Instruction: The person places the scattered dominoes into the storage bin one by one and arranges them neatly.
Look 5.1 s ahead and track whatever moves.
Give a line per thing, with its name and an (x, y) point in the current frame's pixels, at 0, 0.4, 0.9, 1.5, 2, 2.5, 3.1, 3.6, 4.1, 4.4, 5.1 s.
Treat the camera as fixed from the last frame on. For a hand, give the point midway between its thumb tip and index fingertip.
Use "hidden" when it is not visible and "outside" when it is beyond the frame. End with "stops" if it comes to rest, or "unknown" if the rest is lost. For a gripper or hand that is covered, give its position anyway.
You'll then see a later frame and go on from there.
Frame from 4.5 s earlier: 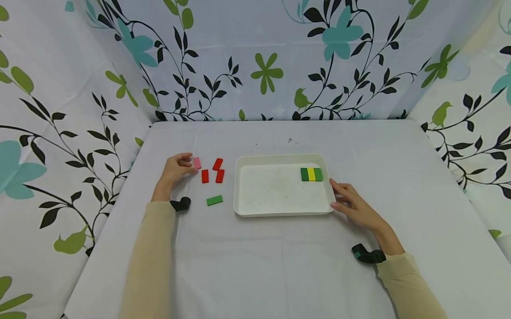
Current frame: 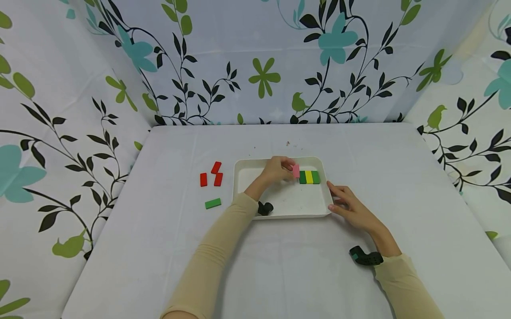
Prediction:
left hand: (291, 172) (290, 173) (291, 176) (291, 177) (291, 178) (293, 173) (278, 151) (224, 144) (196, 154) (192, 162) (195, 173)

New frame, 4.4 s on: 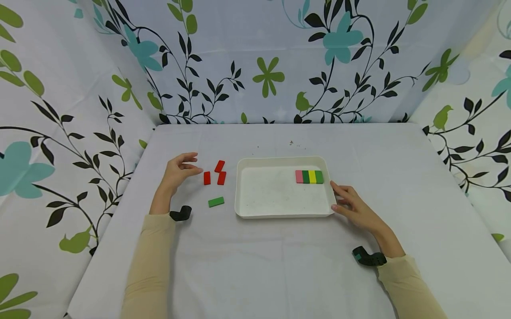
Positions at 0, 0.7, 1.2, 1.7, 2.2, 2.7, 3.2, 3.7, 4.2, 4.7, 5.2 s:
red domino: (207, 178) (207, 178) (207, 178) (207, 178) (207, 178) (206, 177) (204, 174) (206, 158) (231, 145) (266, 146) (286, 157)
left hand: (196, 160) (198, 172) (201, 175) (202, 177) (202, 178) (203, 177) (200, 174) (203, 158) (227, 145) (262, 147) (282, 157)

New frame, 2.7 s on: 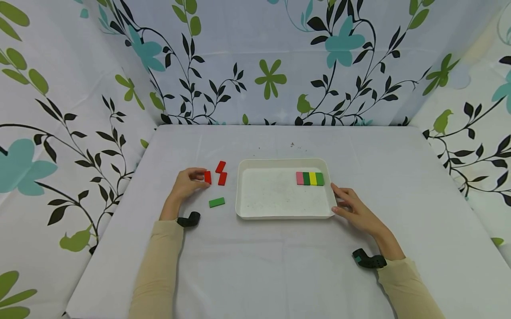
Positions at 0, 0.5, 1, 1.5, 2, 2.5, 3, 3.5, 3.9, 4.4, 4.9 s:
red domino: (208, 177) (205, 174) (208, 159) (233, 146) (268, 147) (287, 158) (292, 168) (293, 173) (294, 176) stops
left hand: (204, 177) (202, 174) (204, 158) (229, 145) (264, 148) (283, 158) (288, 169) (288, 173) (289, 175) stops

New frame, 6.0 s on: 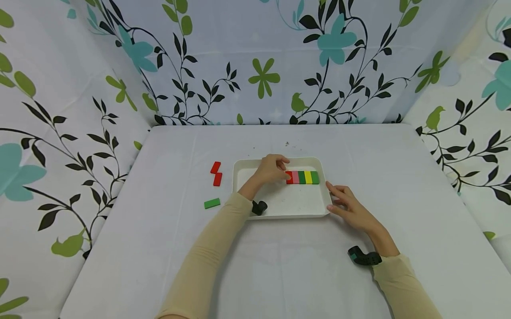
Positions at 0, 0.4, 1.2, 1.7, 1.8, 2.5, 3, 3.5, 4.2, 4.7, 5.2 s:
red domino: (215, 167) (215, 167) (215, 167) (215, 167) (215, 167) (215, 167) (215, 167) (216, 167) (212, 166) (210, 164) (214, 153)
left hand: (285, 170) (265, 150) (204, 150) (206, 159) (206, 161) (210, 165) (211, 166) (211, 167) (209, 166) (206, 164) (211, 152)

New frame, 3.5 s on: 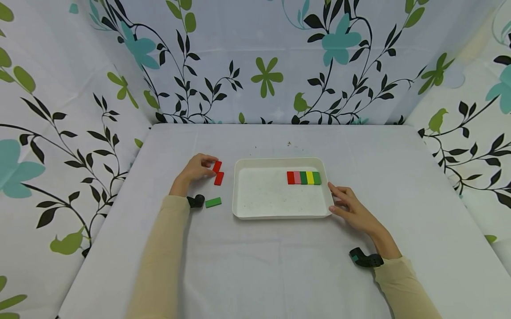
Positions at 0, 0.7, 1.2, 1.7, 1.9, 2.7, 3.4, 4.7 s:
red domino: (217, 167) (214, 165) (212, 163) (216, 152) (224, 148) (262, 151) (277, 161) (283, 174)
left hand: (213, 166) (210, 165) (207, 163) (213, 151) (221, 148) (258, 151) (273, 160) (279, 174)

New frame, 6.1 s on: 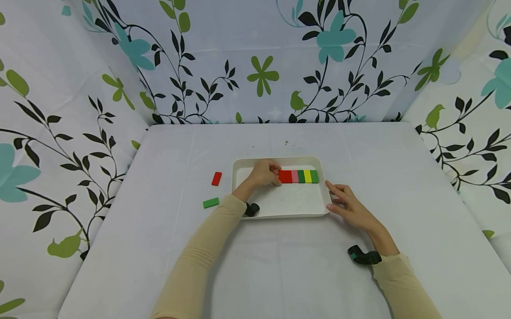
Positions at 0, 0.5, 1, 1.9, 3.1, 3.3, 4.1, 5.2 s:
left hand: (277, 177) (277, 176) (277, 161) (212, 155) (210, 174) (211, 175) (211, 177) (207, 170)

